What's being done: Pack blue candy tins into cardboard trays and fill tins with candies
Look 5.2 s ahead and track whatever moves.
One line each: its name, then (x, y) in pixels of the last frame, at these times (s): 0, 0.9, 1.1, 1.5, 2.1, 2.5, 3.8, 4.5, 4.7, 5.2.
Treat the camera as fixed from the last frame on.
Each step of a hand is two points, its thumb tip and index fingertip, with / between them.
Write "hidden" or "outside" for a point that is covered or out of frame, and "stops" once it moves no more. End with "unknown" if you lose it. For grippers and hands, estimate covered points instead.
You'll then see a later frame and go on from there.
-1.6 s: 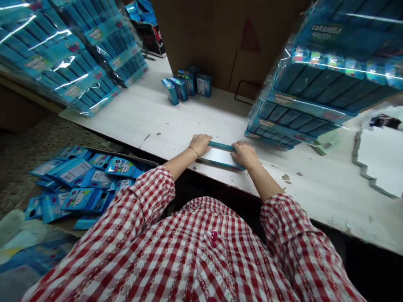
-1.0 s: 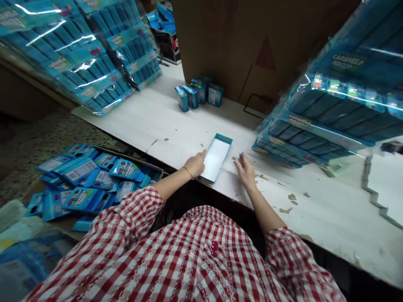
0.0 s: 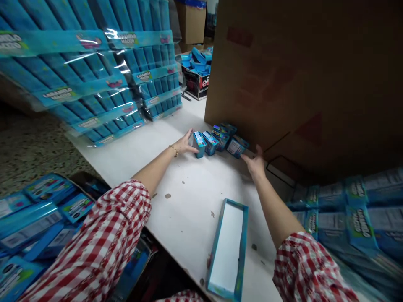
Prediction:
bunch of three blue candy tins: (208, 142) (208, 169) (227, 209) (252, 230) (247, 226) (247, 224) (245, 227) stops
blue candy tin: (237, 147) (237, 147) (237, 147) (237, 147) (237, 147) (237, 147) (237, 147) (213, 151) (213, 154) (192, 199)
pair of blue candy tins: (227, 133) (227, 133) (227, 133) (227, 133) (227, 133) (227, 133) (227, 133) (220, 132) (218, 133) (270, 186)
left hand: (200, 153)/(194, 129) (210, 189)/(202, 156) (229, 234)/(211, 186) (258, 262)/(239, 211) (237, 245)/(230, 208) (228, 238)/(227, 212) (209, 180)/(206, 166) (214, 158)/(209, 145) (213, 160)/(208, 152) (194, 204)/(187, 191)

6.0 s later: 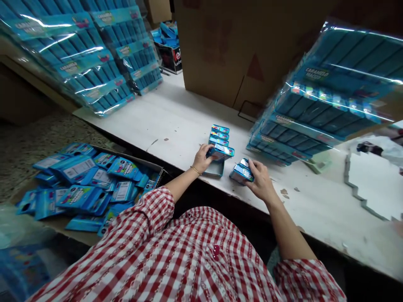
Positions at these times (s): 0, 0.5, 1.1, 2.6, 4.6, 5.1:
blue cardboard tray: (216, 164) (216, 164) (213, 157) (216, 158) (221, 170) (220, 164)
bunch of three blue candy tins: (219, 137) (219, 137) (219, 137) (221, 137) (225, 148) (224, 143)
blue candy tin: (221, 152) (219, 153) (216, 146) (222, 149) (224, 159) (221, 157)
pair of blue candy tins: (243, 172) (240, 170) (212, 160) (217, 162) (221, 174) (219, 171)
clear plastic bag: hidden hidden hidden hidden outside (299, 171)
left hand: (215, 156)/(215, 147) (209, 158)/(210, 151) (202, 169)/(208, 162) (221, 136)/(220, 135) (222, 149)/(224, 150) (226, 146)/(219, 135)
right hand: (244, 180)/(247, 159) (236, 173)/(244, 154) (209, 168)/(214, 144) (285, 172)/(282, 168) outside (278, 182)/(278, 188)

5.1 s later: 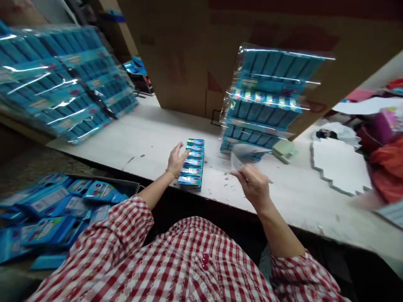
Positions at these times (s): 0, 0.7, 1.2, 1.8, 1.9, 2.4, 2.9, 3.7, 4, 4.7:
blue cardboard tray: (191, 170) (191, 170) (191, 170) (191, 170) (191, 170) (191, 170) (193, 167) (192, 183) stops
bunch of three blue candy tins: (195, 150) (195, 150) (195, 150) (195, 150) (195, 150) (195, 150) (194, 149) (193, 162) (190, 160) (190, 160)
blue candy tin: (192, 163) (192, 163) (192, 163) (192, 163) (192, 163) (192, 163) (192, 162) (191, 179) stops
pair of blue candy tins: (190, 175) (190, 175) (190, 175) (190, 175) (190, 175) (190, 175) (190, 175) (189, 196) stops
clear plastic bag: (247, 161) (179, 159) (183, 158) (185, 149) (187, 144) (189, 107) (194, 134) (194, 145) (192, 145) (189, 140)
left hand: (191, 151)/(186, 143) (174, 162)/(175, 160) (164, 168)/(163, 164) (171, 155)/(171, 154) (169, 148)/(171, 146) (170, 109)/(167, 102) (189, 142)/(188, 140) (183, 162)/(185, 155) (184, 153)/(185, 155) (181, 155)/(182, 158)
right hand: (231, 175)/(234, 180) (182, 162)/(189, 169) (209, 165)/(205, 160) (203, 151)/(207, 151) (202, 143)/(206, 144) (206, 108)/(207, 108) (205, 144)/(203, 145) (206, 160)/(208, 157) (205, 152)/(204, 154) (204, 159)/(203, 159)

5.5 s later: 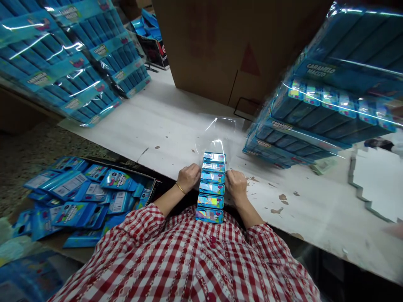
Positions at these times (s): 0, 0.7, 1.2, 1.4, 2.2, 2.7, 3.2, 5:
blue cardboard tray: (212, 190) (212, 190) (212, 190) (212, 190) (211, 186) (197, 164) (199, 162) (392, 96)
bunch of three blue candy tins: (213, 168) (213, 168) (213, 168) (213, 168) (214, 166) (208, 150) (212, 149) outside
blue candy tin: (212, 189) (212, 189) (212, 189) (212, 189) (212, 184) (193, 157) (195, 155) outside
pair of blue candy tins: (210, 209) (210, 209) (210, 209) (210, 209) (210, 201) (180, 163) (183, 161) (374, 43)
clear plastic bag: (215, 144) (216, 149) (214, 152) (214, 155) (211, 179) (199, 158) (200, 157) outside
left hand: (199, 169)/(198, 174) (200, 170)/(198, 173) (200, 165)/(197, 169) (199, 173)/(196, 175) (190, 203)/(186, 208) (165, 160)/(168, 162) (172, 162)/(172, 161) (302, 70)/(290, 66)
right hand: (226, 174)/(226, 178) (225, 173)/(225, 177) (224, 173)/(224, 175) (225, 177)/(225, 180) (217, 214)/(216, 219) (198, 184)/(195, 185) (238, 143)/(236, 143) outside

